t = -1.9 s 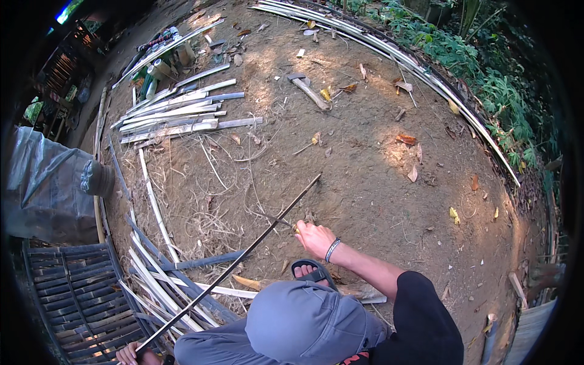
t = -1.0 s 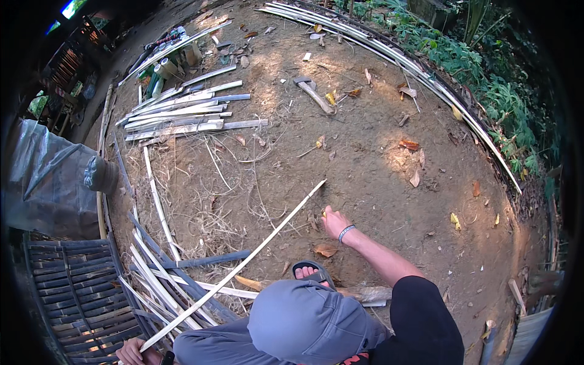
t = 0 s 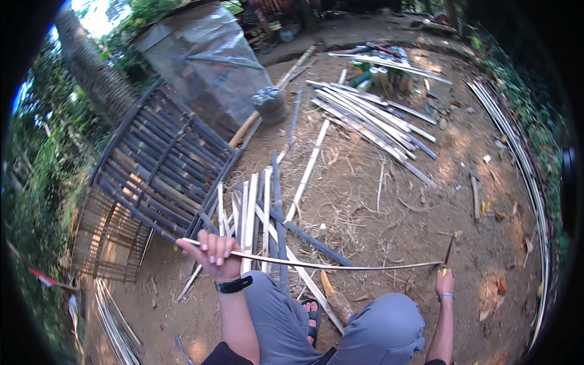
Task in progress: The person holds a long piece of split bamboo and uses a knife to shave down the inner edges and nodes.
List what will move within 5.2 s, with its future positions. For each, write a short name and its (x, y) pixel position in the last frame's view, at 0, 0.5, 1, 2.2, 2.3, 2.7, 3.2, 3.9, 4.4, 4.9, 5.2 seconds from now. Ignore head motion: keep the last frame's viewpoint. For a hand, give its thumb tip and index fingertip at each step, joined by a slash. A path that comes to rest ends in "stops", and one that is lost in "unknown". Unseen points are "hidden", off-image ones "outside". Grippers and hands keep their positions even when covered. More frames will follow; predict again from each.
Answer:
knife with yellow handle: (447, 258) (466, 209) (426, 237) (375, 246) (376, 246) (382, 243) (380, 248) (464, 206) (466, 167) (438, 162) (426, 158)
thin pale bamboo strip: (315, 266) (282, 244) (337, 243) (342, 249) (341, 246) (340, 229) (273, 200) (247, 259) (249, 235) stops
left hand: (177, 242)/(203, 251) (184, 295)/(212, 293) (361, 317)/(343, 294) (360, 324)/(364, 316) (360, 324)/(364, 316) (363, 325)/(367, 315) (297, 308)/(302, 294) (269, 316)/(270, 308) (265, 308)/(264, 304) (247, 305)/(245, 302) (242, 302)/(240, 300)
right hand: (439, 272)/(444, 273) (454, 232)/(451, 230) (415, 269)/(412, 266) (370, 277)/(373, 276) (371, 276)/(373, 276) (377, 274)/(378, 273) (376, 273)/(375, 275) (452, 213)/(454, 220) (463, 181)/(469, 180) (436, 176)/(440, 174) (420, 172)/(427, 167)

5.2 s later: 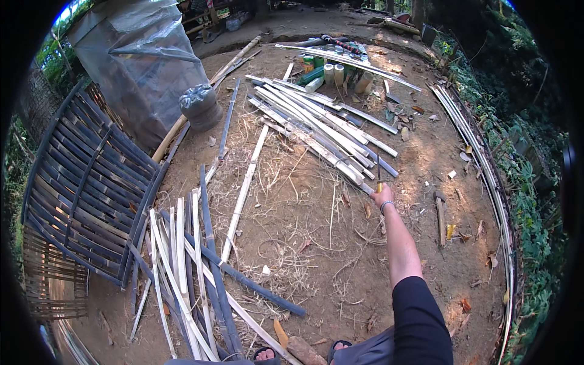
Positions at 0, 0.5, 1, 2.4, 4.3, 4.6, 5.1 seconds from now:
knife with yellow handle: (380, 179) (357, 174) (351, 174) (285, 311) (277, 349) (262, 344) (248, 320)
wide split bamboo slat with node: (308, 140) (308, 140) (304, 140) (265, 274) (178, 341) (176, 345) (184, 340)
left hand: outside/(182, 360) outside outside outside outside outside outside
right hand: (371, 195)/(380, 189) (350, 187)/(359, 180) (353, 182)/(354, 178) (268, 343)/(278, 338) outside/(280, 364) (263, 360)/(270, 352) (253, 336)/(265, 332)

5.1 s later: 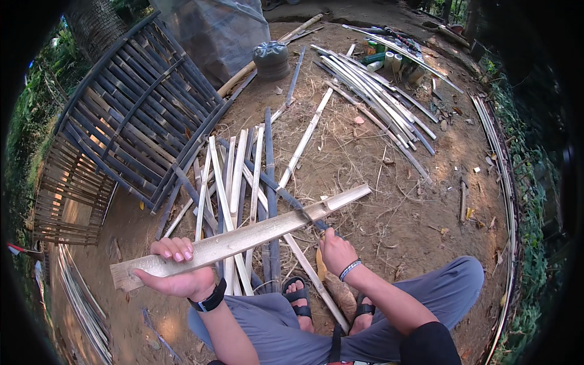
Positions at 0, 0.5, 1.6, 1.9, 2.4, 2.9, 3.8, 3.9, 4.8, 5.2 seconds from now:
knife with yellow handle: (318, 224) (307, 233) (337, 215) (338, 214) (316, 223) (313, 228) (319, 227) (320, 230) (316, 244) (307, 242)
wide split bamboo slat with node: (251, 236) (254, 236) (269, 236) (269, 235) (263, 233) (259, 233) (254, 232) (252, 234) (244, 249) (245, 243)
left hand: (130, 272)/(166, 259) (131, 286)/(172, 267) (135, 291)/(175, 273) (133, 289)/(173, 270) (130, 270)/(167, 263) (132, 263)/(162, 257) (140, 269)/(171, 208) (166, 265)/(199, 207) (168, 245)/(196, 248) (165, 239)/(192, 244)
right hand: (319, 240)/(330, 239) (314, 247)/(324, 245) (337, 229)/(343, 228) (340, 230)/(344, 228) (329, 240)/(331, 238) (319, 246)/(322, 244) (319, 244)/(329, 241) (320, 246)/(330, 243) (322, 259)/(329, 256) (315, 257)/(321, 254)

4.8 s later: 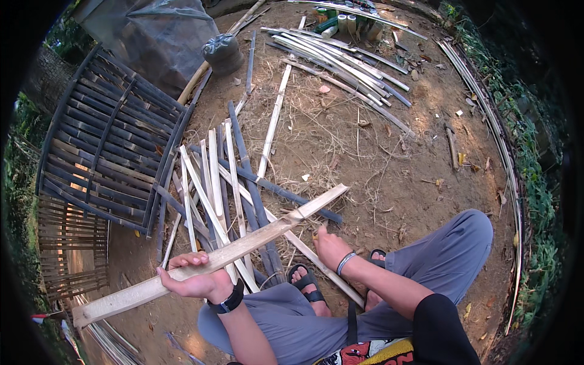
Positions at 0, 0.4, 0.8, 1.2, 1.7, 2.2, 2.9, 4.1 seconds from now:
knife with yellow handle: (308, 226) (298, 226) (308, 218) (328, 210) (305, 220) (299, 223) (322, 212) (343, 203)
wide split bamboo slat with node: (228, 254) (230, 247) (231, 244) (231, 244) (228, 245) (229, 241) (230, 241) (234, 237)
left hand: (155, 269)/(181, 266) (152, 264)/(178, 262) (151, 258)/(173, 259) (157, 259)/(178, 259) (155, 259)/(174, 261) (157, 254)/(176, 256) stops
right hand: (318, 241)/(325, 236) (310, 240)/(316, 235) (313, 228)/(321, 225) (333, 223)/(336, 221) (311, 231)/(317, 228) (308, 235)/(314, 231) (329, 222)/(334, 218) (341, 215)/(346, 213)

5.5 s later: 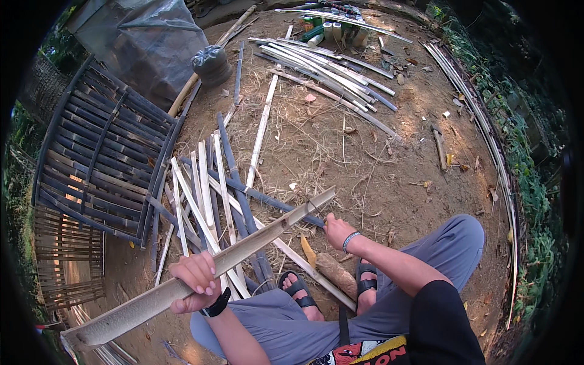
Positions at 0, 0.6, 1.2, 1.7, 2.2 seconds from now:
knife with yellow handle: (321, 216) (320, 210) (306, 227) (327, 215) (304, 227)
left hand: (181, 305)/(199, 292) (178, 325)/(198, 305) (167, 285)/(185, 279) (158, 275)/(179, 275) (153, 274)/(173, 274)
right hand: (324, 227)/(331, 223) (325, 224)/(332, 221) (315, 239)/(320, 234) (327, 223)/(333, 222) (310, 237)/(316, 232)

